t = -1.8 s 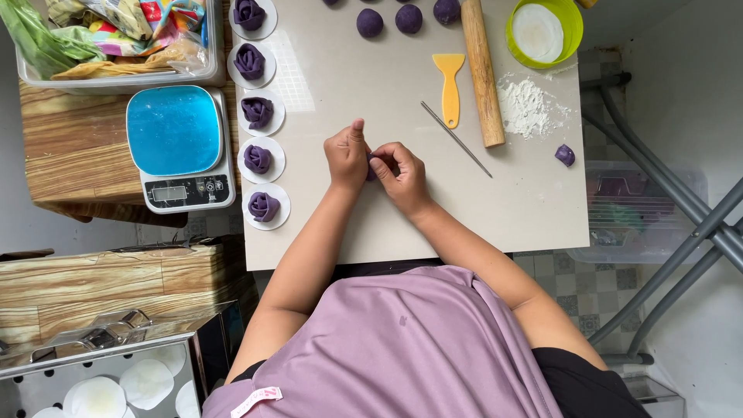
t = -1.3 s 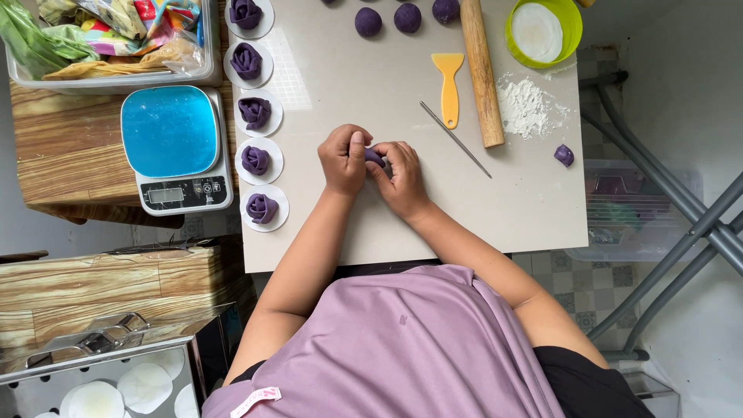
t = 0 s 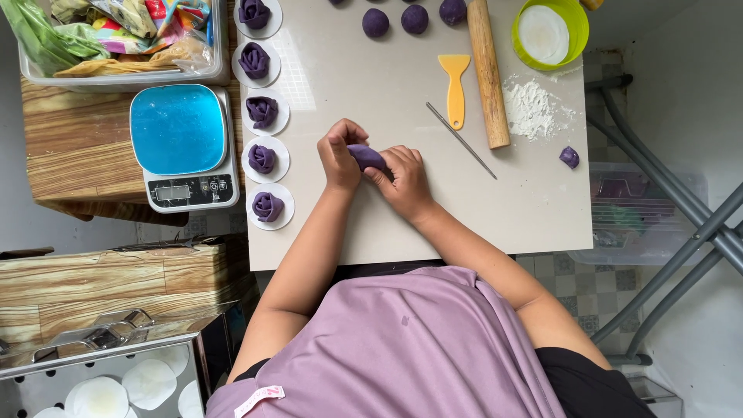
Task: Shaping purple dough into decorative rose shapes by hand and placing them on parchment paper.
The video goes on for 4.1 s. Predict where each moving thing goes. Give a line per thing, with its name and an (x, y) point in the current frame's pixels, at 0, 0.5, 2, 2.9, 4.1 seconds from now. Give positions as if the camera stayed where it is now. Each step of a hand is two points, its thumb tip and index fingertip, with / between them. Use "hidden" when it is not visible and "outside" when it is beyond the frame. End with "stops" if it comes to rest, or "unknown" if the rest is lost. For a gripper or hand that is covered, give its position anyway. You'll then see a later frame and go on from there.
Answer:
left hand: (328, 135)/(367, 141) (361, 125)/(362, 153) (345, 134)/(366, 154) (363, 141)/(378, 150) (344, 132)/(363, 154)

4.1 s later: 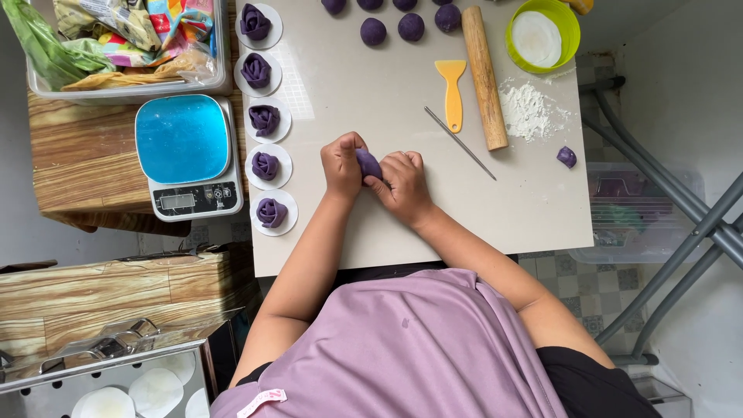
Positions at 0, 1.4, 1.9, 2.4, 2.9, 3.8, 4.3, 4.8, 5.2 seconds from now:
purple dough piece: (368, 165) (369, 166) (376, 181) (373, 165) (366, 161) (373, 157) (371, 162) (380, 169) (371, 159)
left hand: (346, 138)/(365, 159) (351, 133)/(358, 160) (382, 143)/(379, 170) (353, 129)/(374, 149) (347, 128)/(354, 157) (352, 122)/(368, 138) (353, 127)/(357, 157) (377, 136)/(374, 159) (350, 127)/(363, 153)

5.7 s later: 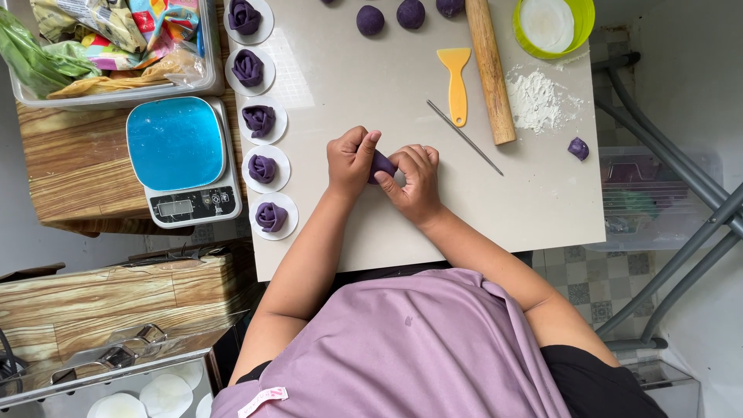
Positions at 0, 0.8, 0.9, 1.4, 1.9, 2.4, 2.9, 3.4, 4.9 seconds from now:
left hand: (375, 133)/(369, 157) (381, 137)/(377, 163) (370, 135)/(368, 160) (371, 129)/(374, 158) (357, 130)/(369, 153) (361, 132)/(365, 157) (365, 126)/(375, 156) (351, 126)/(367, 147) (349, 128)/(369, 144)

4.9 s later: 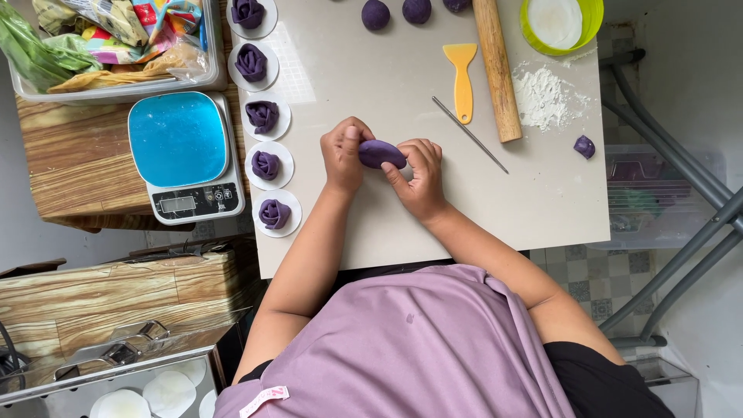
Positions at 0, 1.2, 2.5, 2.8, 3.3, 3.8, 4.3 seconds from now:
left hand: (354, 125)/(374, 141) (341, 124)/(361, 148) (355, 123)/(366, 147) (341, 135)/(368, 147) (356, 122)/(373, 146) (332, 134)/(374, 136) (351, 124)/(365, 150)
right hand: (384, 164)/(395, 165) (370, 171)/(384, 169) (374, 176)/(390, 172) (376, 166)/(380, 158) (370, 171)/(379, 162) (377, 164)/(387, 161) (378, 169)/(390, 163)

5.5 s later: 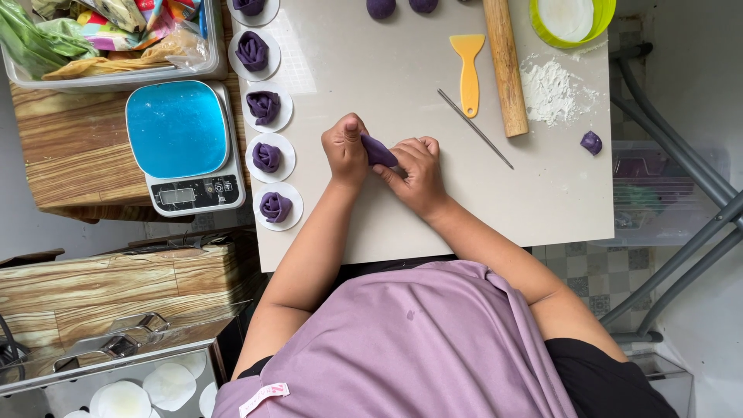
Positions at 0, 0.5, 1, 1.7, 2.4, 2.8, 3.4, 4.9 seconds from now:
purple dough piece: (377, 151) (383, 154) (387, 150) (383, 152) (386, 148) (378, 154) (395, 156) (387, 155)
left hand: (351, 117)/(366, 144) (361, 120)/(371, 146) (379, 134)/(377, 142) (370, 126)/(370, 136) (354, 132)/(368, 116) (353, 119)/(366, 147) (386, 133)/(385, 146) (379, 126)/(380, 145)
right hand: (372, 167)/(384, 164) (381, 164)/(395, 165) (376, 160)/(395, 167) (376, 162)/(388, 163) (387, 157)/(395, 159) (378, 169)/(391, 159) (389, 161)/(398, 159) (375, 162)/(388, 157)

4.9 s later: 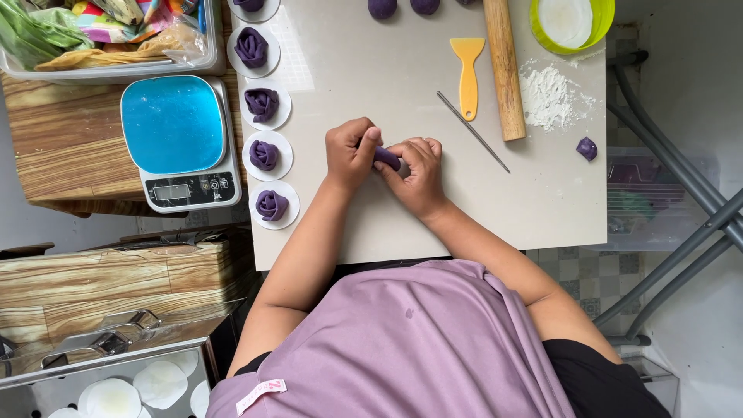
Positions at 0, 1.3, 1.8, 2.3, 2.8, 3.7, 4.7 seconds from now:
purple dough piece: (385, 157) (380, 144) (387, 152) (391, 148) (389, 156) (389, 150) (406, 149)
left hand: (378, 128)/(379, 146) (355, 111)/(368, 135) (382, 115)/(379, 143) (372, 132)/(385, 130) (375, 117)/(373, 146) (367, 114)/(374, 144) (409, 130)/(411, 138)
right hand: (374, 164)/(387, 159) (376, 158)/(389, 156) (386, 162)/(394, 148) (392, 155)/(397, 155) (373, 169)/(388, 155) (380, 161)/(393, 163) (420, 139)/(410, 147)

